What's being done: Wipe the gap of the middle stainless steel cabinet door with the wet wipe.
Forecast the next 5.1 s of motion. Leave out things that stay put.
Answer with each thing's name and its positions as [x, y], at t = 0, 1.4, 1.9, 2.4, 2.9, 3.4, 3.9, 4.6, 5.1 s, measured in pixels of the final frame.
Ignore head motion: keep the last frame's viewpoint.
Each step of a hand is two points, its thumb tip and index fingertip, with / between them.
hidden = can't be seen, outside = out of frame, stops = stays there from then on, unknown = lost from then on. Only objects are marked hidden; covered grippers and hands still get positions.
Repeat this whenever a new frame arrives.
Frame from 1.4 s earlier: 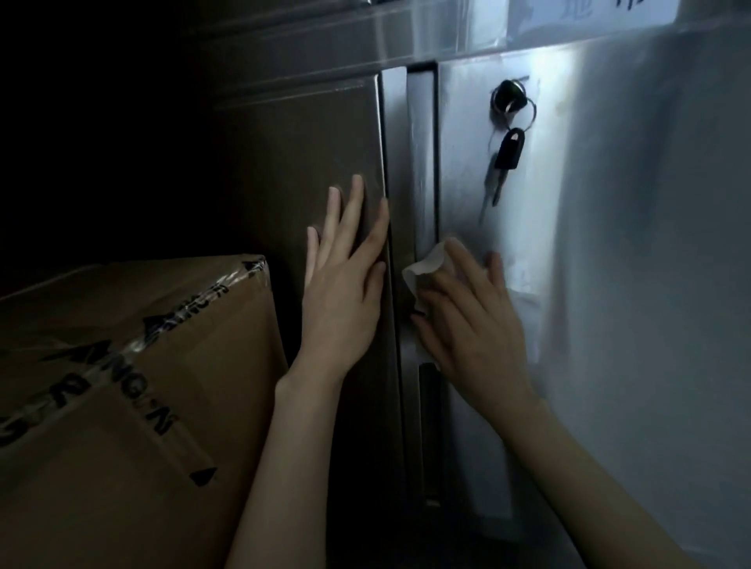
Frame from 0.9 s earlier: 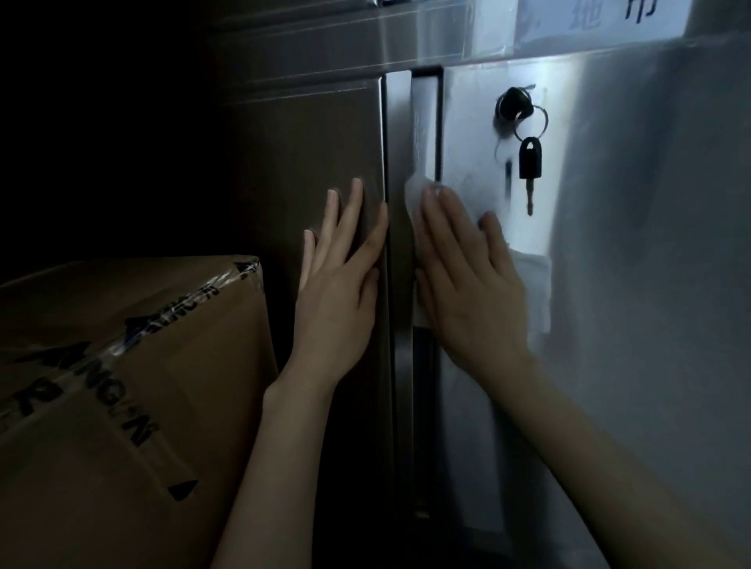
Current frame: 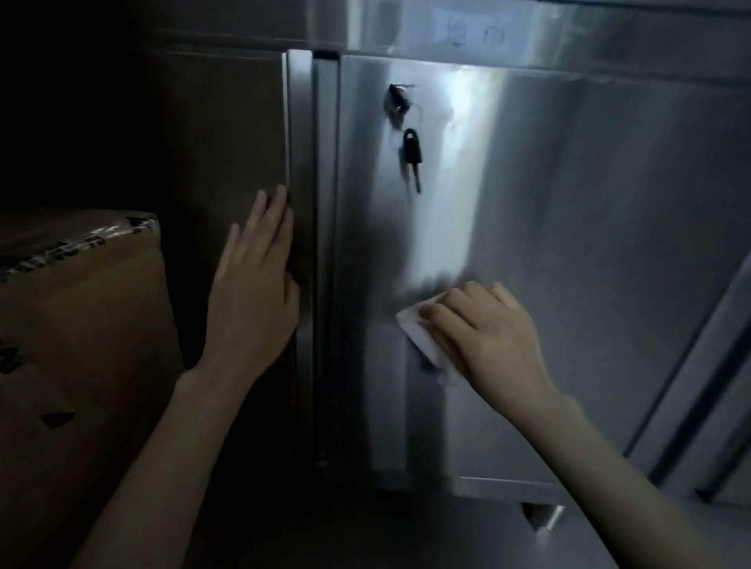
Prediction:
white wet wipe: [427, 334] [511, 329] [425, 269] [357, 219] [336, 249] [343, 266] [337, 371] [339, 431] [344, 220]
left hand: [278, 274]/[288, 205] [478, 342]/[478, 336] [290, 283]/[305, 235] [292, 301]/[285, 239] [288, 300]/[276, 235] [289, 301]/[283, 236] [288, 303]/[283, 236] [287, 416]/[296, 362] [274, 328]/[273, 264]
right hand: [430, 313]/[433, 312] [526, 319]/[529, 311] [422, 283]/[415, 270] [333, 251]/[326, 231] [328, 267]/[328, 245] [317, 293]/[321, 291] [323, 397]/[322, 384] [343, 457]/[327, 445] [322, 247]/[323, 239]

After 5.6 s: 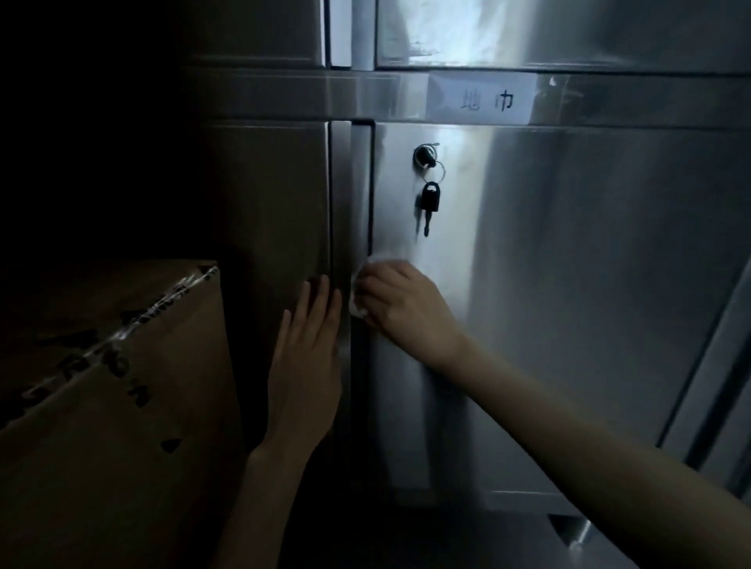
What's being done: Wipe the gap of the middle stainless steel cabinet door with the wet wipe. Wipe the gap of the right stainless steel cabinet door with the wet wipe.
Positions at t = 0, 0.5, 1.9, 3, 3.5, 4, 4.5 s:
white wet wipe: [370, 279] [712, 277] hidden hidden hidden hidden hidden
left hand: [332, 347]/[337, 288] [544, 314]/[569, 261] unknown
right hand: [362, 301]/[365, 299] outside/[744, 281] unknown

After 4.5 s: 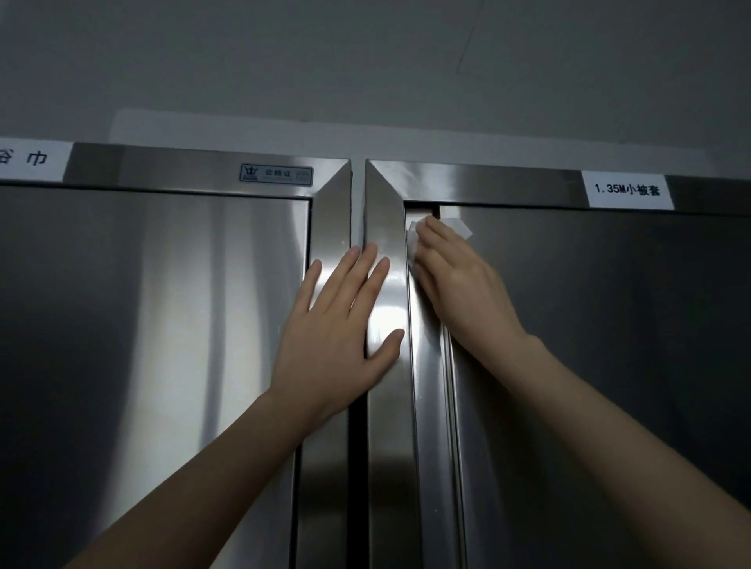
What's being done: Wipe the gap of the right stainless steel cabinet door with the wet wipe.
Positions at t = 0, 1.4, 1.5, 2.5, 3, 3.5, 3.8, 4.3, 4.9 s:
white wet wipe: [432, 236] [429, 223] [433, 236] [447, 368] [452, 466] [462, 568] [459, 530] outside outside
left hand: [396, 323]/[380, 259] [396, 324]/[380, 260] [396, 324]/[380, 260] [401, 462]/[386, 385] outside/[383, 486] outside/[387, 525] outside/[385, 525] outside outside
right hand: [423, 261]/[420, 244] [417, 239]/[411, 207] [420, 261]/[413, 229] [451, 416]/[429, 369] [460, 527]/[436, 461] outside/[446, 568] outside/[436, 524] outside outside

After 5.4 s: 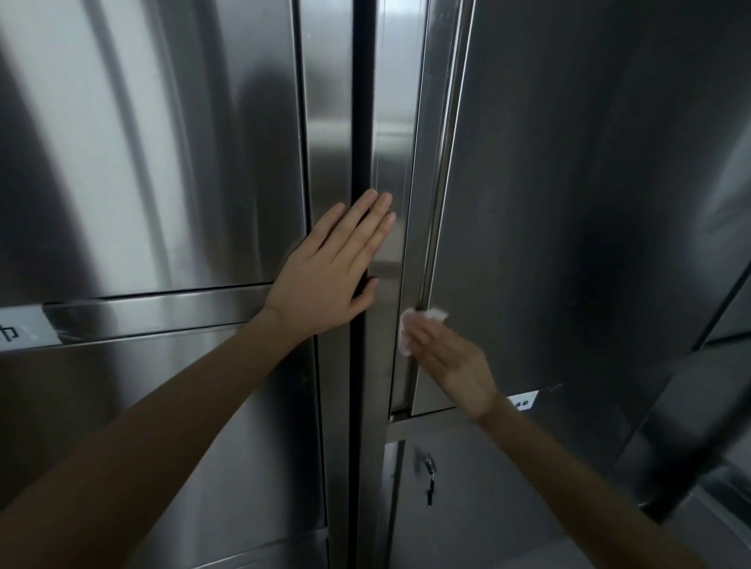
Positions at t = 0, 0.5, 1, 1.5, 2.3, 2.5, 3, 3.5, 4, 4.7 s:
white wet wipe: [421, 297] [414, 352] [408, 385] [405, 402] [420, 312] [425, 261] [420, 293] [432, 219] [436, 173] [403, 412]
left hand: [376, 267]/[389, 205] [377, 267]/[391, 204] [364, 343]/[393, 298] [364, 338]/[395, 296] [360, 336]/[390, 290] [358, 335]/[389, 289] [356, 335]/[385, 287] [358, 334]/[387, 287] [356, 334]/[387, 286] [383, 356]/[387, 303]

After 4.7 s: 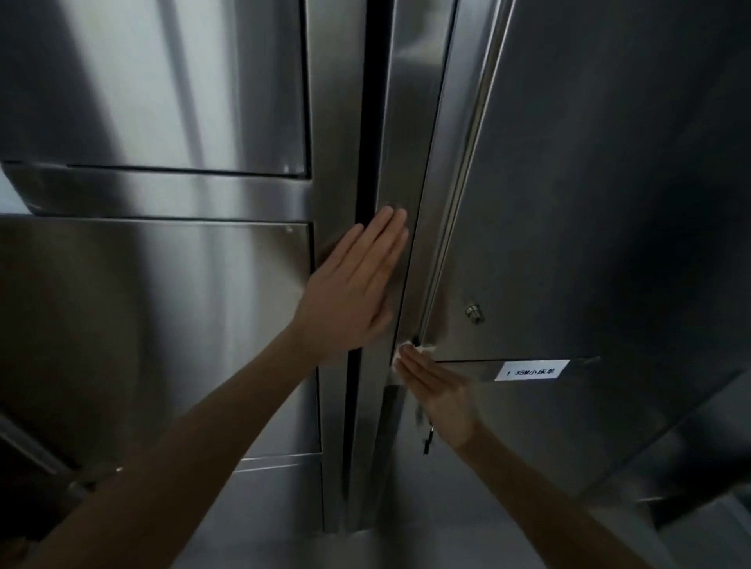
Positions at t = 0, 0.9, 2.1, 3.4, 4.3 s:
white wet wipe: [408, 355] [366, 464] [373, 476] [388, 427] [387, 404]
left hand: [390, 288]/[402, 225] [360, 438]/[365, 407] [363, 454]/[366, 460] [366, 416]/[375, 393] [365, 413]/[368, 392]
right hand: [423, 372]/[397, 367] [376, 442]/[376, 429] [400, 476]/[394, 476] [381, 419]/[371, 427] [389, 406]/[383, 392]

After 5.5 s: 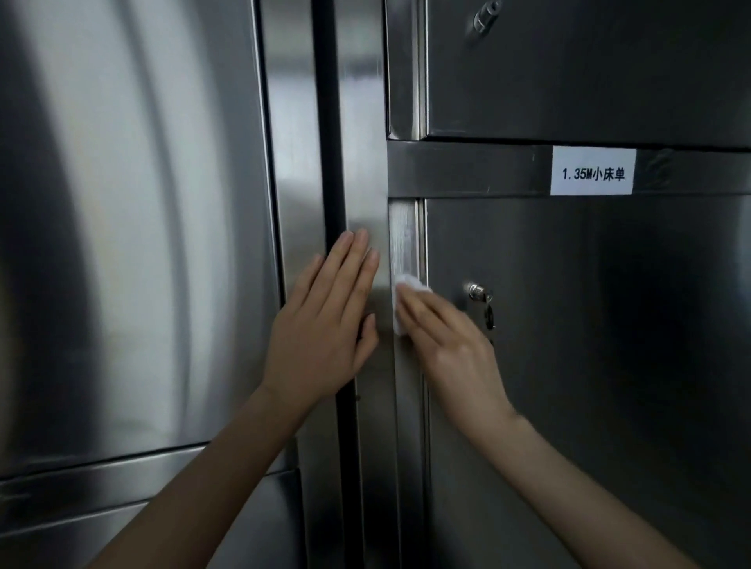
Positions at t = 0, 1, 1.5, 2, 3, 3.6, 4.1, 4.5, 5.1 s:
white wet wipe: [408, 300] [408, 409] [408, 417] [412, 515] [413, 551] outside outside outside outside
left hand: [366, 303]/[362, 245] [370, 424]/[362, 371] [375, 434]/[360, 386] [384, 543]/[373, 492] [376, 562]/[372, 515] outside/[373, 531] outside/[373, 556] outside outside
right hand: [414, 330]/[402, 295] [411, 437]/[406, 404] [413, 457]/[407, 420] [416, 560]/[399, 521] outside/[405, 549] outside/[416, 562] outside outside outside

